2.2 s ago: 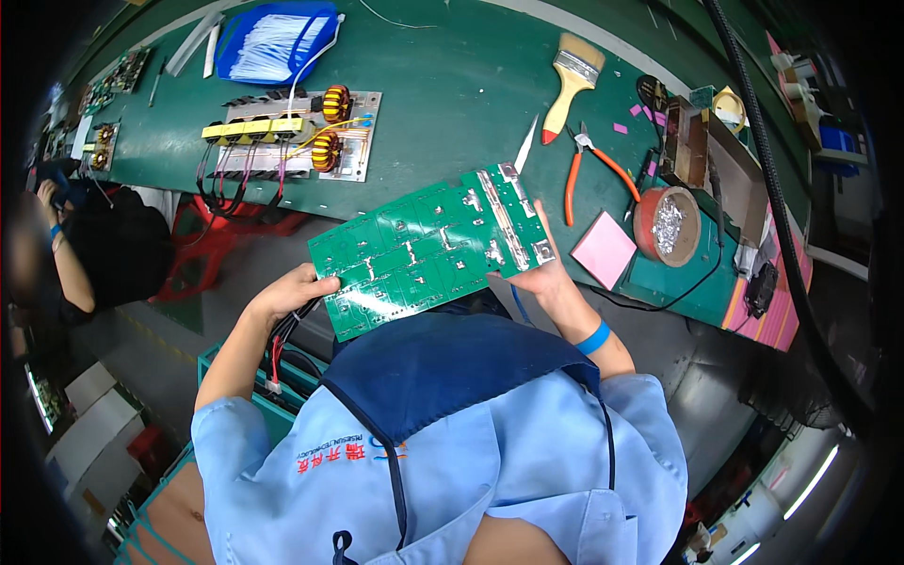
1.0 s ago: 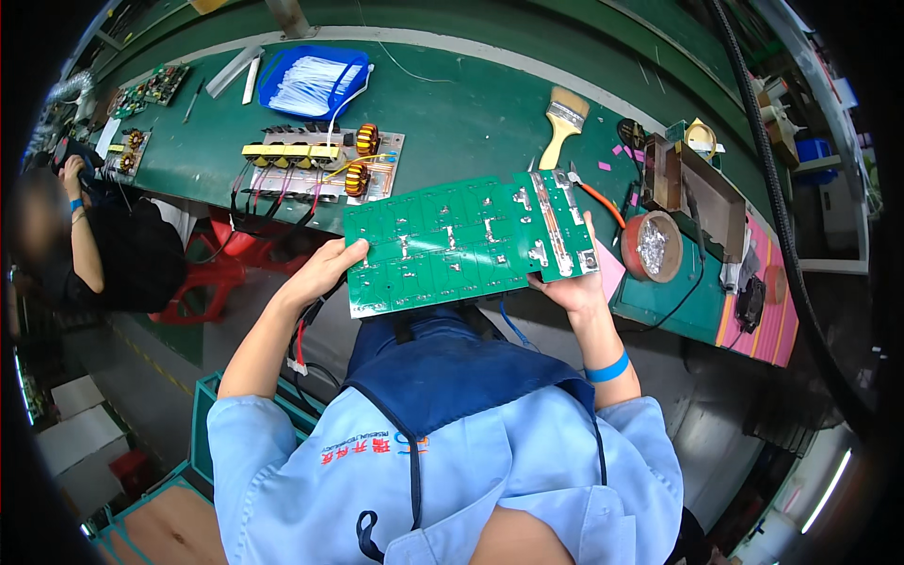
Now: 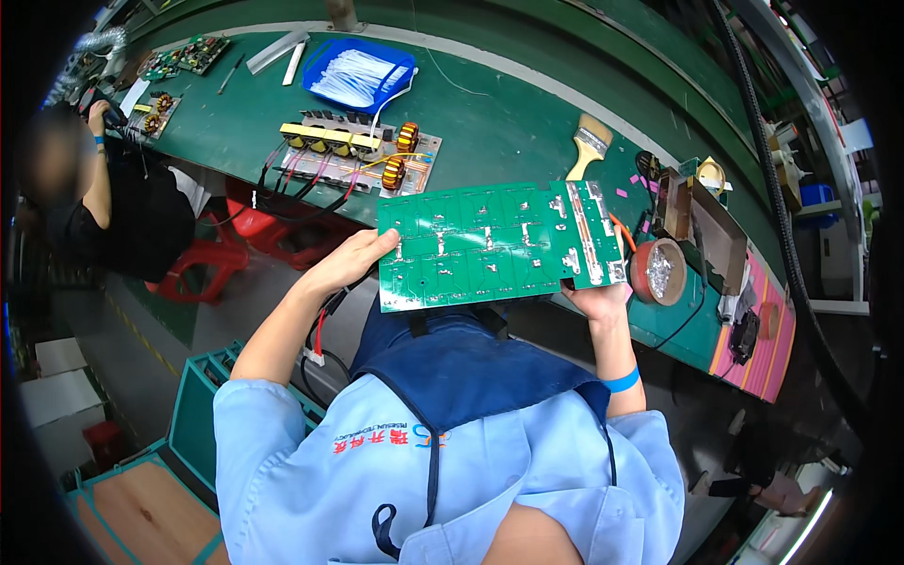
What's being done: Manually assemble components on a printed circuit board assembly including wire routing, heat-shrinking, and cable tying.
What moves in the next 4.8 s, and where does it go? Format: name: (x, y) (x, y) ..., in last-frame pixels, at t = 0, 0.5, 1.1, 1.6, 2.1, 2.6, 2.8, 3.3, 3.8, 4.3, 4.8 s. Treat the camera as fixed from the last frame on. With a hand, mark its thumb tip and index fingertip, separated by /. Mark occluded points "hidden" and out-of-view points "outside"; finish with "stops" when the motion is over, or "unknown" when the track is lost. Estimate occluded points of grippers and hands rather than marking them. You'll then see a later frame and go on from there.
green circuit board with yellow transformers, coils and cables: (500, 243) (506, 242) (515, 241) (519, 239) (518, 236) (508, 243) (491, 243) (401, 265) (319, 339) (319, 387) (288, 453)
left hand: (398, 231)/(412, 247) (402, 218)/(411, 256) (399, 205)/(409, 255) (404, 198)/(418, 248) (411, 207)/(425, 236) (403, 225)/(416, 244) (383, 231)/(400, 249) (311, 276)/(336, 285) (234, 367)/(253, 354) (295, 425)/(302, 422) (319, 489)/(315, 464)
right hand: (619, 232)/(575, 223) (628, 229)/(589, 223) (632, 234)/(594, 226) (633, 232)/(597, 221) (630, 222)/(593, 215) (618, 219)/(577, 212) (602, 215)/(562, 205) (519, 195)/(469, 212) (413, 241)/(367, 254) (299, 292)/(278, 310) (205, 354)/(229, 405)

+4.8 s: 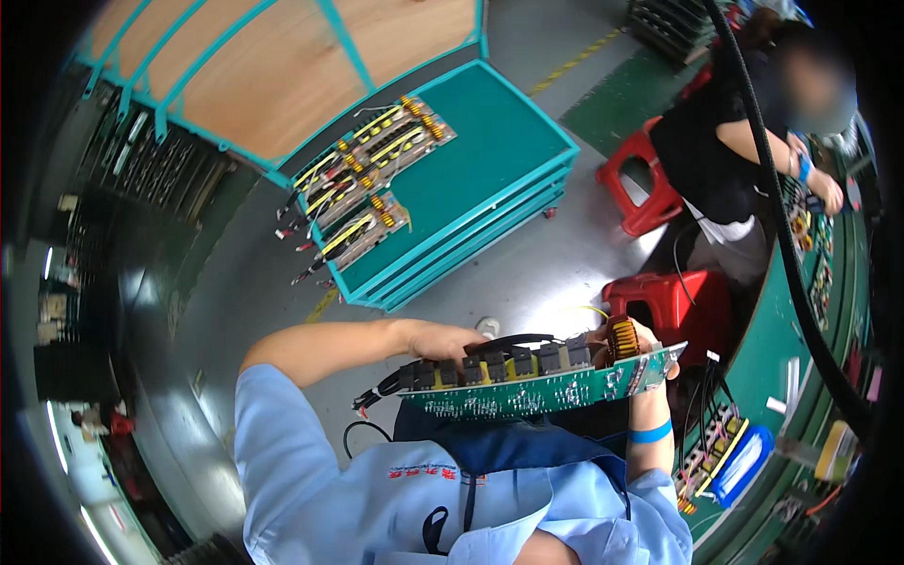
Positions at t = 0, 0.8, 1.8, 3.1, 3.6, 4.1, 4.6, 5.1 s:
green circuit board with yellow transformers, coils and cables: (537, 379) (446, 184) (402, 196) hidden hidden hidden hidden hidden
circuit board with yellow transformers, coils and black cables: (709, 455) (709, 455) (709, 455) (697, 465) (654, 501) (652, 528) (640, 500) (652, 516)
left hand: (474, 380)/(497, 376) (436, 199)/(431, 184) (396, 200)/(393, 196) (698, 451)/(701, 456) (649, 496)/(651, 500) (667, 517)/(675, 520) (665, 429)/(671, 425) (659, 421)/(662, 424)
right hand: (683, 369)/(611, 325) (558, 356)/(561, 353) (527, 389)/(534, 382) (652, 504)/(660, 508) (605, 540)/(605, 542) outside outside (667, 439)/(670, 430)

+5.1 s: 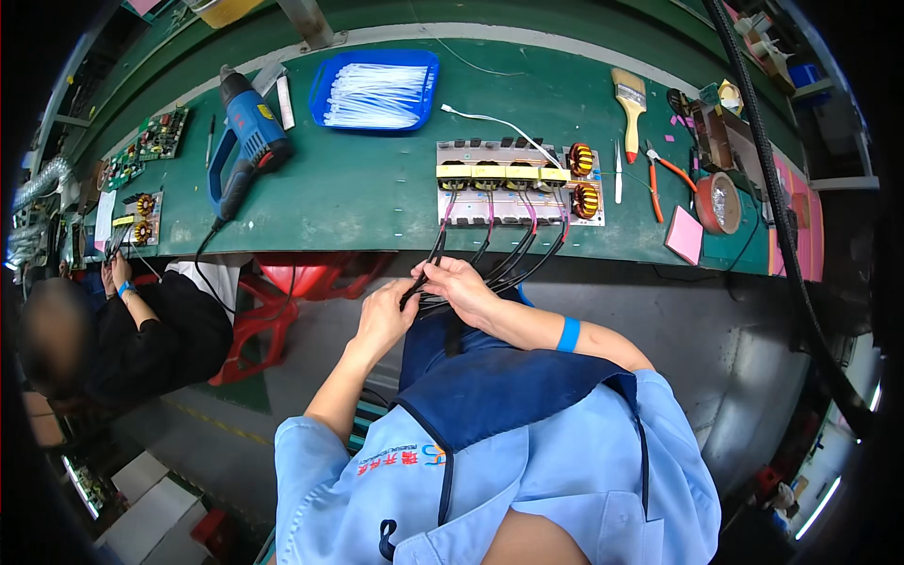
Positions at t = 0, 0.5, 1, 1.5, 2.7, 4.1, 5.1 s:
left hand: (418, 296)/(417, 284) (421, 318)/(409, 315) (430, 331)/(417, 330) (429, 303)/(429, 297) (445, 299)/(447, 314) (442, 303)/(447, 311) (434, 338)/(418, 336)
right hand: (426, 266)/(415, 269) (451, 247)/(441, 254) (464, 212)/(456, 209) (476, 269)/(466, 261) (462, 255)/(456, 252) (466, 252)/(463, 249) (514, 207)/(494, 213)

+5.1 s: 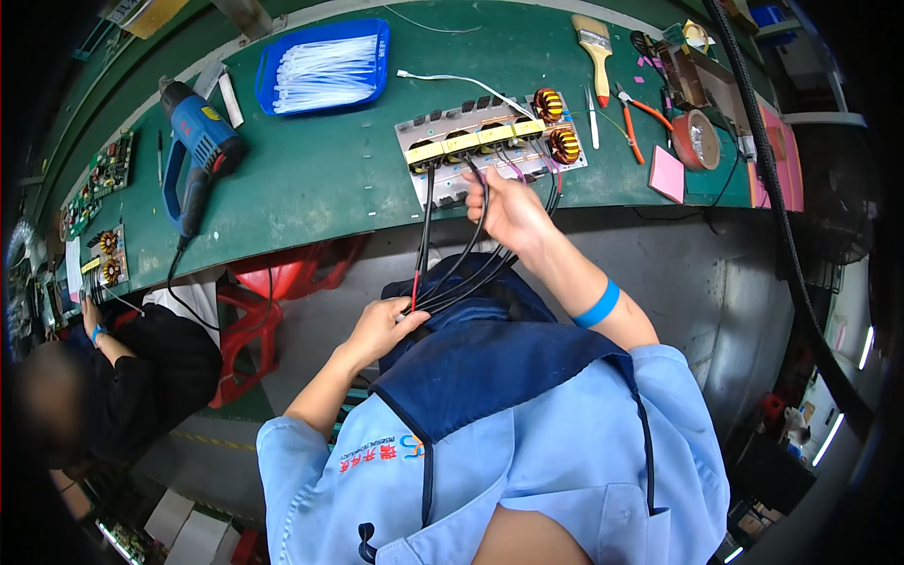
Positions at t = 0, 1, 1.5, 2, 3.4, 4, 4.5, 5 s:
left hand: (427, 317)/(410, 318) (396, 315)/(390, 313) (410, 318)/(404, 314) (391, 317)/(386, 311) (413, 320)/(414, 311) (419, 261)/(429, 304) (421, 286)/(424, 302) (373, 222)/(418, 267)
right hand: (489, 166)/(468, 177) (486, 195)/(470, 202) (504, 246)/(485, 249) (516, 183)/(497, 189) (545, 142)/(527, 152) (544, 203)/(527, 206) (546, 197)/(533, 199) (540, 194)/(531, 199)

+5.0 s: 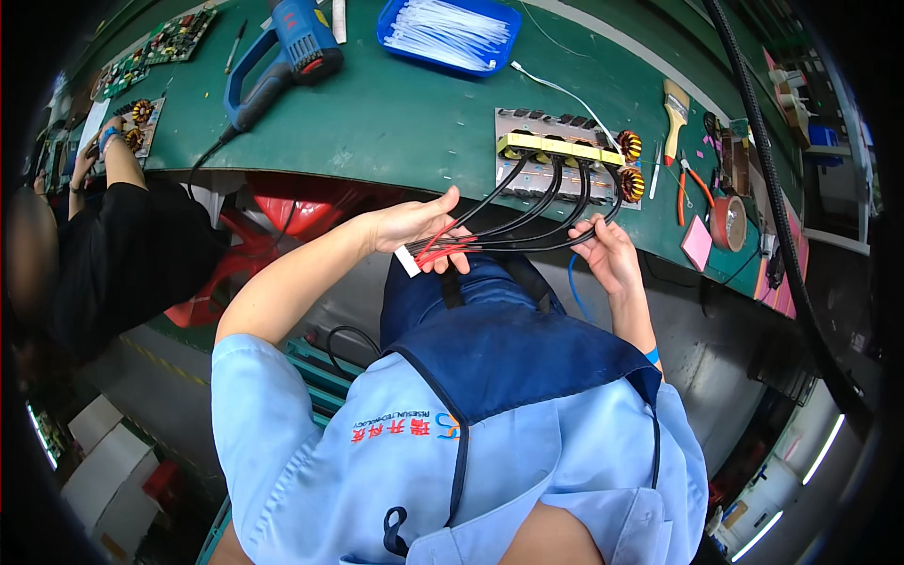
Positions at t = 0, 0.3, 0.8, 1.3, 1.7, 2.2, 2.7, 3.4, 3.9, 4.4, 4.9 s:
left hand: (453, 184)/(472, 245) (463, 192)/(474, 252) (466, 198)/(472, 255) (464, 198)/(470, 257) (460, 198)/(469, 257) (462, 205)/(467, 256) (464, 216)/(470, 259) (459, 268)/(462, 273) (420, 236)/(411, 242) (396, 197)/(387, 192) (481, 175)/(486, 159)
right hand: (602, 218)/(593, 220) (604, 220)/(594, 221) (601, 221)/(592, 223) (599, 226)/(588, 232) (603, 253)/(628, 215) (579, 243)/(574, 194) (579, 227)/(570, 183) (590, 217)/(579, 171) (533, 200)/(505, 178) (513, 184)/(491, 135) (518, 169)/(500, 138)

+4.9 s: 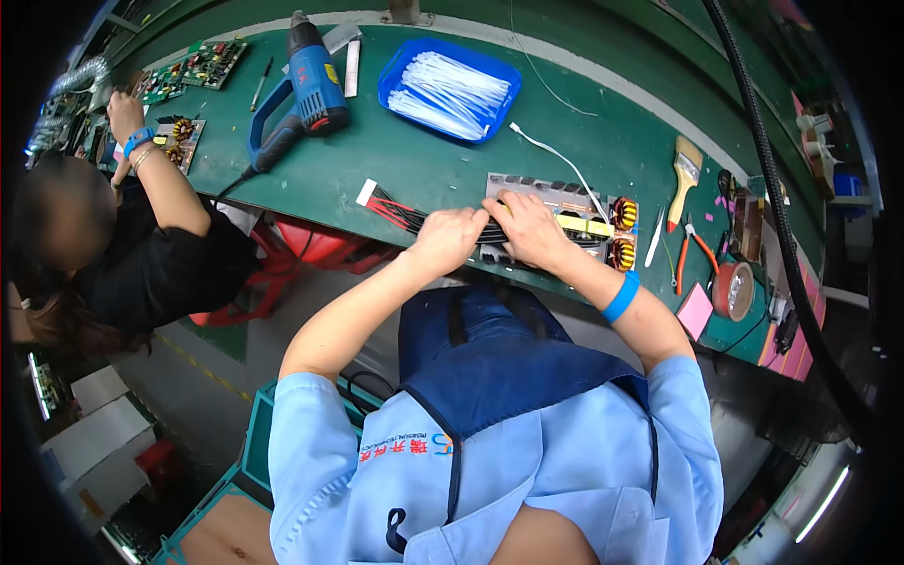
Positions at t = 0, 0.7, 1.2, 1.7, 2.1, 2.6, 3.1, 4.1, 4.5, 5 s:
circuit board with yellow transformers, coils and black cables: (558, 227) (538, 226) (551, 222) (555, 225) (559, 225) (560, 225) (551, 230) (560, 224) (559, 223) (554, 229)
white cable tie: hidden (438, 68) (446, 76) (462, 116) hidden hidden hidden (495, 197) (502, 197) (484, 213)
left hand: (470, 236)/(475, 222) (477, 234)/(478, 232) (471, 242)/(471, 230) (492, 253)/(478, 230) (492, 251)/(480, 228) (496, 259)/(475, 220) (503, 247)/(485, 224) (395, 250)/(394, 244) (407, 272)/(408, 262) (430, 299)/(427, 296)
right hand: (507, 232)/(489, 202) (442, 80)/(440, 79) (437, 55)/(431, 48) (463, 65)/(461, 69) (521, 354)/(515, 355) (527, 203)/(517, 198) (496, 214)/(490, 205) (516, 194)/(510, 194) (523, 198)/(513, 197) (485, 190)/(483, 192)

